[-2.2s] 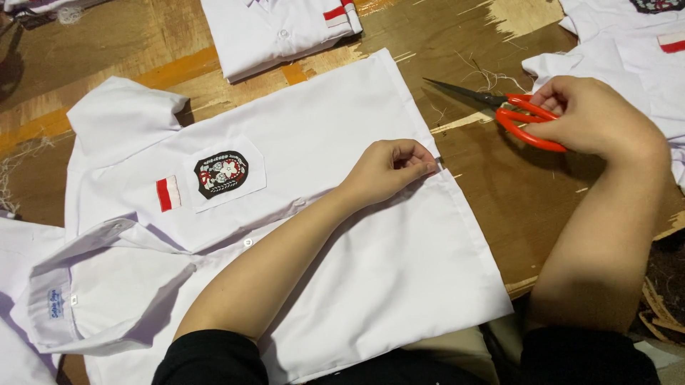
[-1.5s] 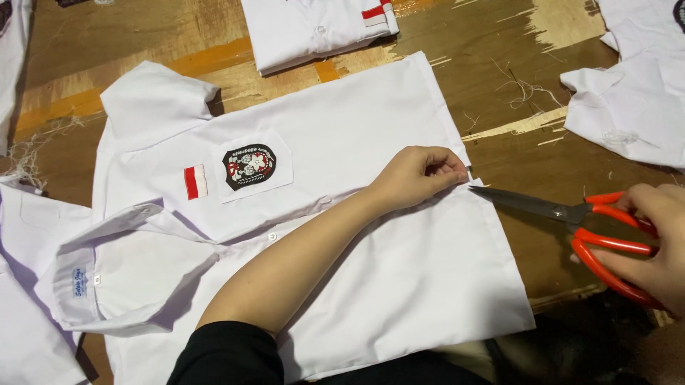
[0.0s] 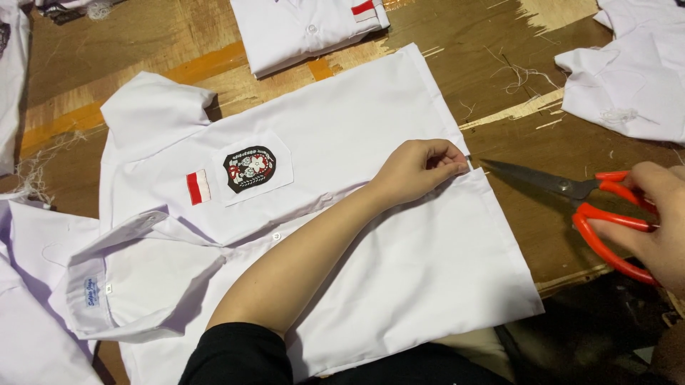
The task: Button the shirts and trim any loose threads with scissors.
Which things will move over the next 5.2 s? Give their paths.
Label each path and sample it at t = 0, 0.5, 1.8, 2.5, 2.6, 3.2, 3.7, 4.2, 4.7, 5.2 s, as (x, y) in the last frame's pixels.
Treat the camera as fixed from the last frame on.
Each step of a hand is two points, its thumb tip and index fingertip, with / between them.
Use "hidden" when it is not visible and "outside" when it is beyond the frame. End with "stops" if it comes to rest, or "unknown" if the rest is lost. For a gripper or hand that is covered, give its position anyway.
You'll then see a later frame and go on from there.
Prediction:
red-handled scissors: (580, 190) (541, 179) stops
white short-sleeved uniform shirt with badge: (316, 201) (317, 199) (311, 201) (312, 199) (313, 200) (313, 199) (310, 199) (313, 197) (313, 207) (280, 265)
left hand: (465, 166)/(462, 172) (461, 164)/(466, 168) (440, 124)/(454, 119) (439, 123)/(451, 120) (439, 122)/(451, 120) (439, 120)/(452, 119) (437, 121)/(450, 119) (436, 121)/(449, 118) (445, 142)/(457, 143) (362, 276)/(363, 248)
right hand: (587, 223)/(623, 200) (543, 202)/(583, 201) (514, 83)/(501, 85) (464, 193)/(488, 194) (460, 214)/(472, 210) (416, 244)/(405, 242) (522, 99)/(518, 104) (536, 88)/(551, 95) (537, 72)/(538, 79) (500, 91)/(494, 89)

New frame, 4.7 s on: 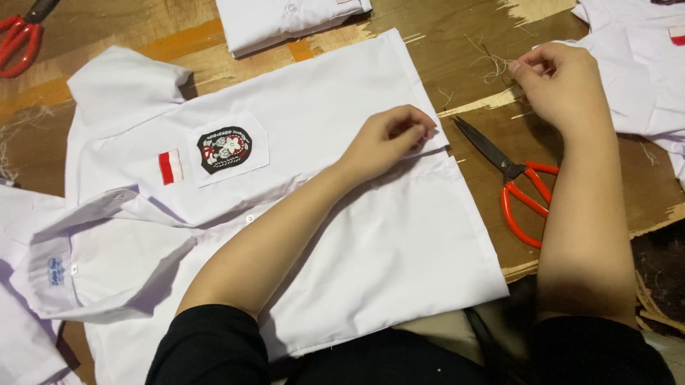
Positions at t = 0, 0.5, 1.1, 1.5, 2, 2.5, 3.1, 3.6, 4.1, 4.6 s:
white short-sleeved uniform shirt with badge: (287, 192) (247, 248) (244, 260) (240, 271) (227, 304) (246, 282) (240, 305) (238, 307) (241, 303) (269, 239)
left hand: (421, 131)/(433, 132) (330, 260)/(333, 233) outside/(97, 382) (115, 373)/(115, 379) outside outside outside outside outside outside
right hand: (514, 65)/(515, 73) (476, 81)/(470, 80) (510, 249)/(512, 250) (491, 258)/(503, 272) (502, 271)/(501, 276) (491, 278)/(487, 273) (503, 285)/(501, 281) (507, 275)/(508, 278) stops

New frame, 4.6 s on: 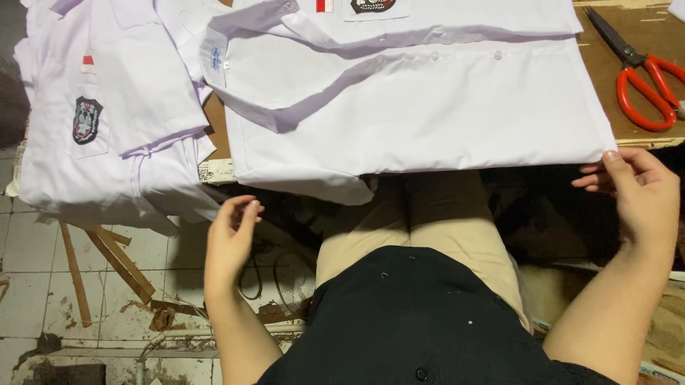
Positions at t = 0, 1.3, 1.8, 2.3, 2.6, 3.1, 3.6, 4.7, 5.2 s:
white short-sleeved uniform shirt with badge: (402, 60) hidden (410, 53) (407, 54) (406, 54) (409, 47) (411, 45) (404, 60) (405, 63)
left hand: (255, 203)/(257, 200) (245, 160)/(236, 153) (251, 85)/(241, 86) (251, 80)/(244, 83) (253, 80)/(237, 67) (293, 41)/(295, 2) (251, 34)/(276, 13) (289, 67)/(285, 56) (274, 69)/(282, 58)

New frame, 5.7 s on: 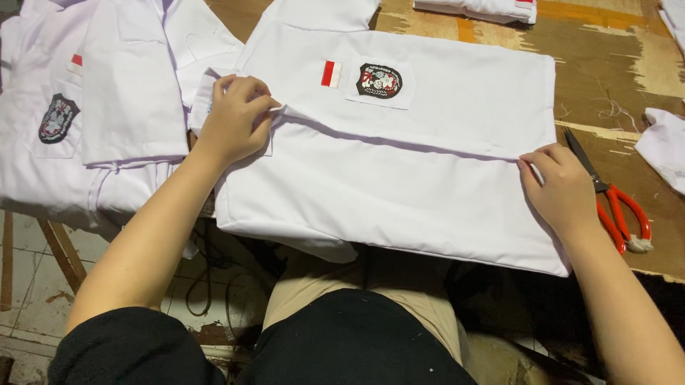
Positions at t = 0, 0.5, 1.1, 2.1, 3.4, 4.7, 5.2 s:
white short-sleeved uniform shirt with badge: (391, 143) (388, 142) (386, 144) (387, 145) (378, 147) stops
left hand: (266, 116)/(278, 111) (282, 120)/(293, 117) (286, 121)/(282, 120) (296, 100)/(297, 98) (264, 12)/(257, 15) (339, 7)/outside (343, 14)/outside
right hand: (524, 161)/(525, 159) (522, 161)/(525, 163) (513, 162)/(520, 158) (507, 141)/(505, 138) (544, 55)/(547, 55) outside outside

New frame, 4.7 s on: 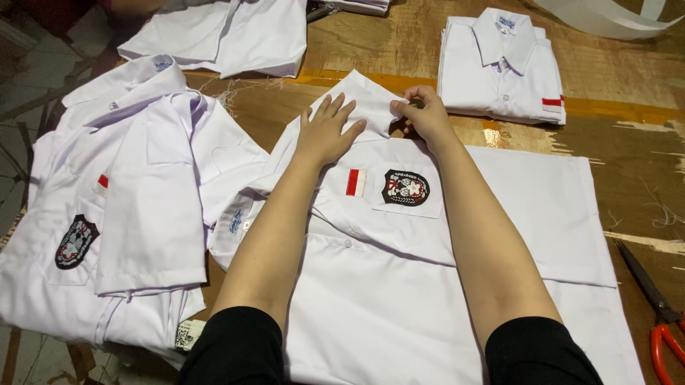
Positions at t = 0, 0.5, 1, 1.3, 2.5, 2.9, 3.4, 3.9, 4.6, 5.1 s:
white short-sleeved uniform shirt with badge: (407, 255) (407, 259) (407, 261) (407, 258) (401, 254) (406, 262) (415, 259) (412, 262) (419, 259) (418, 267)
left hand: (366, 120)/(356, 104) (370, 127)/(349, 101) (372, 134)/(347, 98) (369, 126)/(344, 101) (383, 143)/(346, 108) (337, 184)/(315, 148) (299, 284)/(282, 240) (281, 335)/(256, 294) (260, 366)/(264, 357) (237, 368)/outside
right hand: (392, 106)/(399, 105) (397, 105)/(405, 97) (409, 101)/(411, 89) (386, 116)/(390, 112) (382, 119)/(386, 102) (467, 187)/(464, 165) (594, 316)/(604, 280) (592, 377)/(606, 336) (426, 351)/(441, 300) outside/(654, 355)

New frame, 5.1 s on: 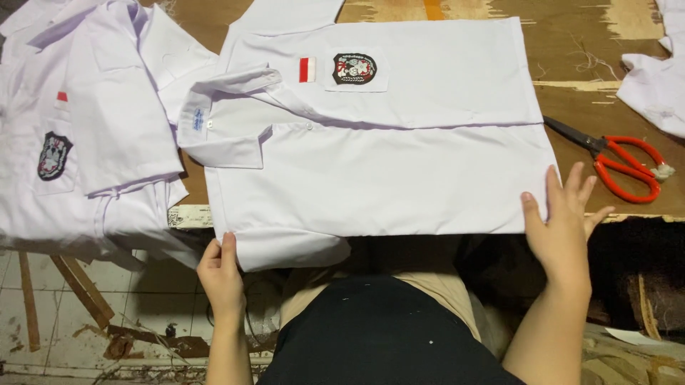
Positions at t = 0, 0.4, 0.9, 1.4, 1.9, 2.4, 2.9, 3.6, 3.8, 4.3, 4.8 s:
left hand: (227, 235)/(231, 257) (180, 186)/(181, 187) (258, 97)/(243, 65) (263, 97)/(270, 64) (256, 112)/(270, 92) (254, 117)/(270, 87) (259, 111)/(267, 103) (257, 112)/(261, 110) (259, 110)/(261, 110) (254, 111)/(260, 109) (260, 114)/(263, 110)
right hand: (537, 192)/(564, 164) (449, 158)/(451, 129) (276, 145)/(267, 134) (262, 131)/(261, 124) (263, 133)/(261, 120) (265, 130)/(264, 120) (265, 130)/(265, 122) (268, 136)/(273, 131) (263, 134)/(266, 126) (260, 127)/(264, 122) (258, 124)/(265, 122)

